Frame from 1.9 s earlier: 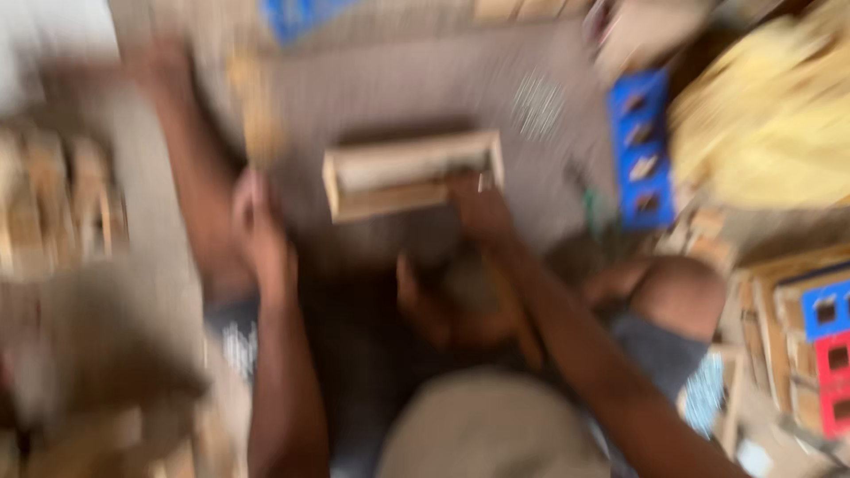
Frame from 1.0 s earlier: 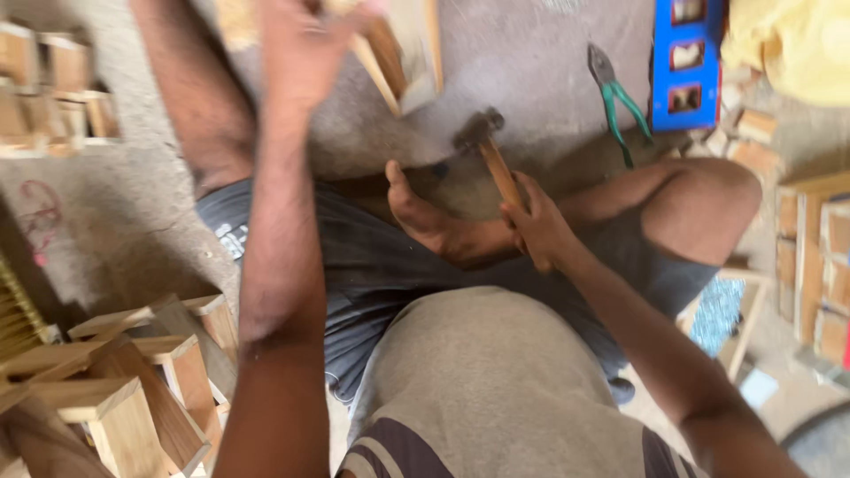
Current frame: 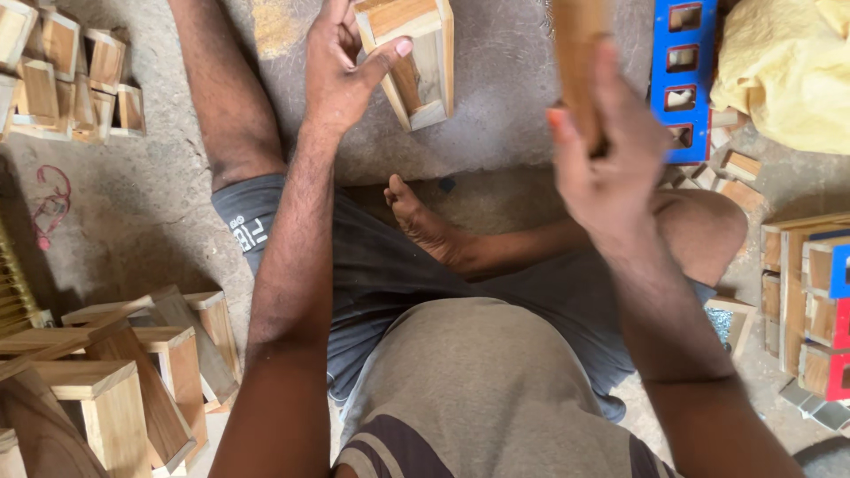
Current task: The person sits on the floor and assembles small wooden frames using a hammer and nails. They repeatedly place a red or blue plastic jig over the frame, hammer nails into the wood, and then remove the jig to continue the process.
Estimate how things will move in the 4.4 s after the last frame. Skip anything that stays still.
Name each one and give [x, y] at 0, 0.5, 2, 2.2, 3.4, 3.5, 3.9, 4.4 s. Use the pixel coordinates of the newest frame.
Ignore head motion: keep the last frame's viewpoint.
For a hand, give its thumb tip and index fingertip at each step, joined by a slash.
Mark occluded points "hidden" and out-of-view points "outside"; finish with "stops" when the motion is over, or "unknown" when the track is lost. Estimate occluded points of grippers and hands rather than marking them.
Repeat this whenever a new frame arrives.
wooden box frame with grey base: [409, 60] [425, 62] [408, 82] [411, 77] [416, 97] [410, 96] [403, 91] [402, 78]
wooden-handled hammer: [582, 60] [613, 72] [561, 92] [552, 131] [544, 186] stops
blue plastic plate with four holes: [681, 77] [681, 77] [681, 77] [681, 77] [432, 87] [403, 89] [392, 82] [411, 59]
left hand: [404, 45]/outside [422, 62]/outside [448, 116]/[411, 47] [443, 113]/[414, 40] [355, 116]/[327, 44] [354, 135]/[342, 61] [333, 134]/[327, 72] [328, 120]/[317, 81]
right hand: [560, 110]/[596, 46] [574, 128]/[624, 68] [561, 105]/[576, 77] [550, 151]/[556, 128] [510, 128]/[502, 71] [486, 120]/[471, 64] [475, 116]/[473, 53] [474, 105]/[482, 78]

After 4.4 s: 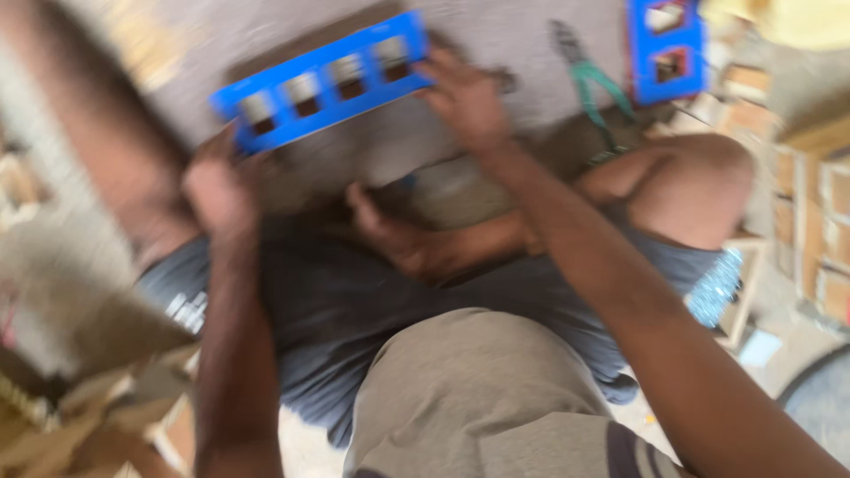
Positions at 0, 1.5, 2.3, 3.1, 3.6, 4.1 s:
wooden box frame with grey base: [325, 90] [316, 83] [313, 83] [328, 76] [324, 89] [343, 77]
blue plastic plate with four holes: [323, 82] [331, 68] [326, 69] [335, 63] [335, 74] [358, 61]
left hand: [260, 157]/[231, 120] [242, 165]/[222, 134] [248, 164]/[225, 137] [283, 134]/[225, 94] [509, 17]/outside [535, 19]/[534, 20]
right hand: [418, 96]/[418, 63] [395, 102]/[403, 67] [401, 99]/[405, 62] [405, 89]/[410, 58] [410, 92]/[411, 75] [418, 88]/[419, 60]

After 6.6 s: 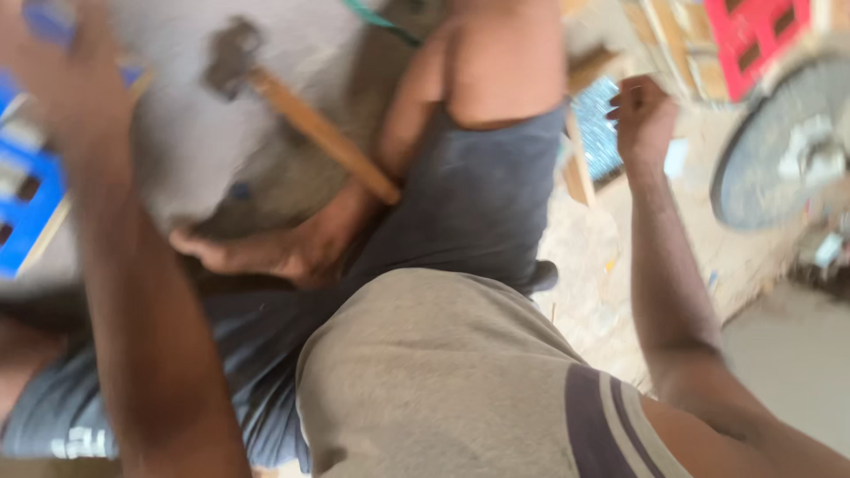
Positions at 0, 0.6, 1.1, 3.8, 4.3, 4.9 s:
wooden box frame with grey base: [40, 219] [40, 219] [40, 219] hidden hidden [49, 179]
wooden-handled hammer: [303, 117] [303, 117] [303, 117] [287, 93] [285, 91] [371, 130]
right hand: [643, 91]/[629, 91] [633, 132]/[635, 126] [418, 98]/[418, 92] [295, 125]/[287, 86] [277, 119]/[272, 102] [372, 154]/[386, 152]

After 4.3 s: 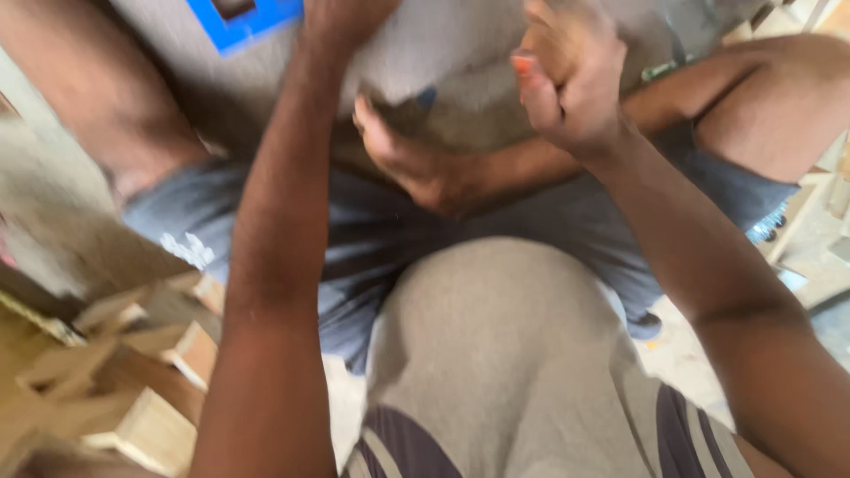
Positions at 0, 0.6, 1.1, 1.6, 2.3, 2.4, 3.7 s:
wooden box frame with grey base: hidden [350, 12] outside outside outside outside hidden
wooden-handled hammer: [560, 40] [559, 112] [533, 68] [502, 75] outside [542, 28] [410, 41]
blue plastic plate with four holes: hidden [334, 2] outside outside outside outside hidden
right hand: [522, 61]/[527, 43] [542, 136]/[551, 140] [511, 102]/[548, 45] [498, 95]/[507, 50] [523, 63]/[539, 0] [524, 69]/[540, 22] [416, 83]/[418, 42]

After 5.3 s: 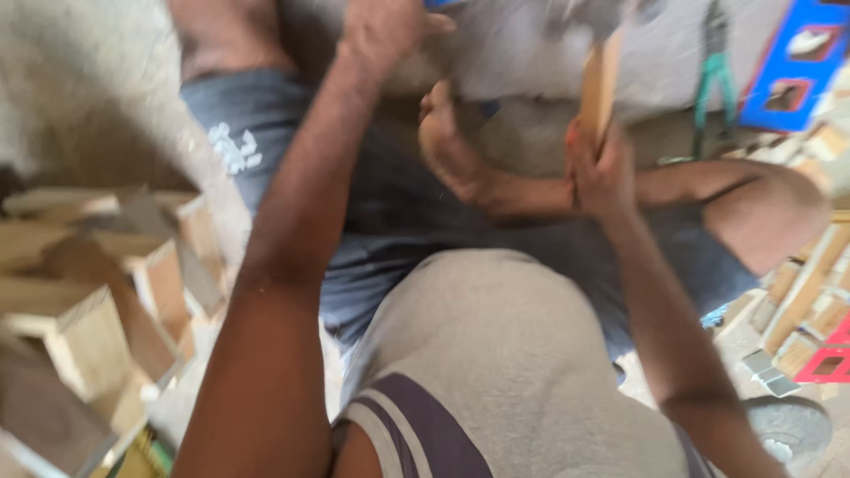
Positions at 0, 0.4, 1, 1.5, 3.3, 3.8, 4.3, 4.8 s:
wooden box frame with grey base: hidden hidden [470, 10] [460, 26] outside outside outside outside
wooden-handled hammer: [600, 86] [551, 170] [568, 175] [554, 126] [728, 169] [604, 151] [595, 144] [588, 128]
blue plastic plate with four holes: hidden hidden [471, 1] [460, 15] outside outside outside outside
right hand: [564, 135]/[567, 137] [559, 117]/[571, 96] [560, 27]/[579, 43] [544, 164]/[562, 124] [618, 137]/[640, 114] [593, 186]/[591, 191] [582, 163]/[584, 173] [569, 168]/[576, 166]

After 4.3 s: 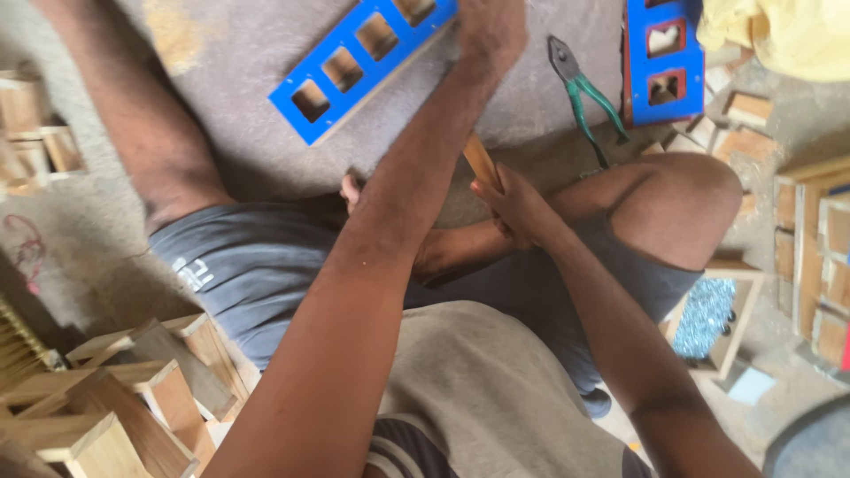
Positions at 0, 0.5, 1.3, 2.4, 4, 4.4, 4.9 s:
wooden box frame with grey base: [369, 58] [369, 58] hidden [338, 83] hidden hidden hidden
wooden-handled hammer: [483, 166] [468, 155] [390, 147] [431, 160] [439, 231] stops
blue plastic plate with four holes: [363, 50] [363, 50] [341, 91] [332, 78] hidden hidden hidden
pale wooden box frame: hidden hidden hidden hidden hidden outside [340, 61]
right hand: [478, 187]/[490, 193] [468, 194]/[481, 189] [410, 190]/[423, 174] [434, 199]/[451, 191] [775, 83]/[795, 38] outside [404, 82]/[390, 61]

